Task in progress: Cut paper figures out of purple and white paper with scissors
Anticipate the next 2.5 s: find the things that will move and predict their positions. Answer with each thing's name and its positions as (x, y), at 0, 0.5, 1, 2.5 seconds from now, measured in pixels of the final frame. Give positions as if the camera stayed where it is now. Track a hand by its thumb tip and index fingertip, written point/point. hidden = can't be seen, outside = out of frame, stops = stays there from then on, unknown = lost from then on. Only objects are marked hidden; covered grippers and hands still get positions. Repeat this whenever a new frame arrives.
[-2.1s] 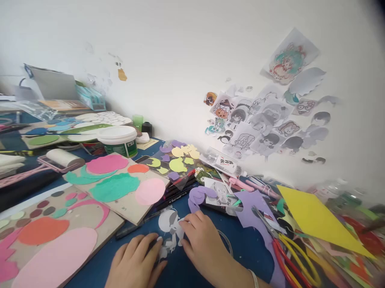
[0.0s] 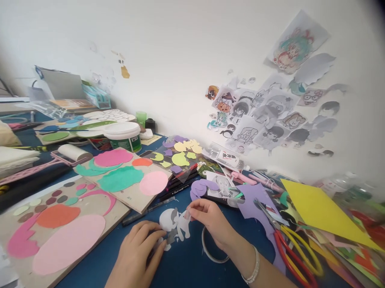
small white angular paper piece: (186, 215) (208, 225) (217, 229) hidden
right hand: (188, 210)/(186, 212) (209, 224)/(211, 228) (219, 226)/(210, 241) (176, 271)/(166, 250)

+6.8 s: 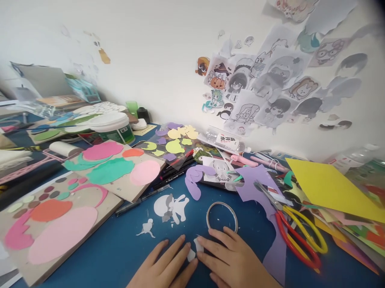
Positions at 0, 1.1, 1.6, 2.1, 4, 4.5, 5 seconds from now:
small white oblong paper piece: (199, 245) (199, 242) (210, 246) (206, 243) (209, 251) stops
right hand: (210, 266)/(195, 255) (219, 267)/(200, 248) (220, 246)/(212, 248) (212, 242)/(210, 248) (214, 259)/(206, 246) (214, 260)/(206, 241) (214, 257)/(205, 241)

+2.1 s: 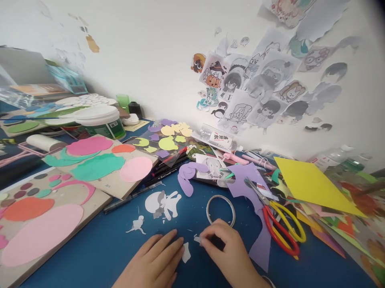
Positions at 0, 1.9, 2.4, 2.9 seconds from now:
small white oblong paper piece: (197, 238) (200, 245) stops
right hand: (203, 237)/(201, 242) (205, 253)/(198, 241) stops

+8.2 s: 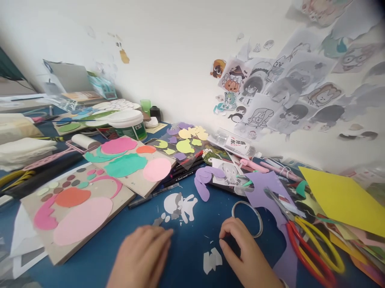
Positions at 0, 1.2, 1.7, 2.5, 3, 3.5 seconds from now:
left hand: (170, 248)/(174, 232) (152, 219)/(148, 222) unknown

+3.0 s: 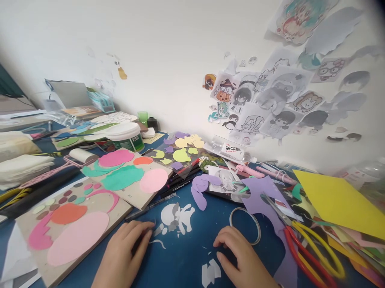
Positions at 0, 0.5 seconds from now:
left hand: (154, 232)/(156, 227) (176, 212)/(177, 217)

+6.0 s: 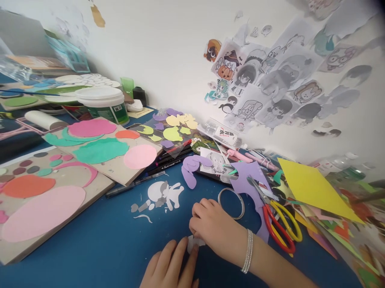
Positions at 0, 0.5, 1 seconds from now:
right hand: (201, 231)/(199, 236) (217, 224)/(214, 234) (218, 231)/(218, 239)

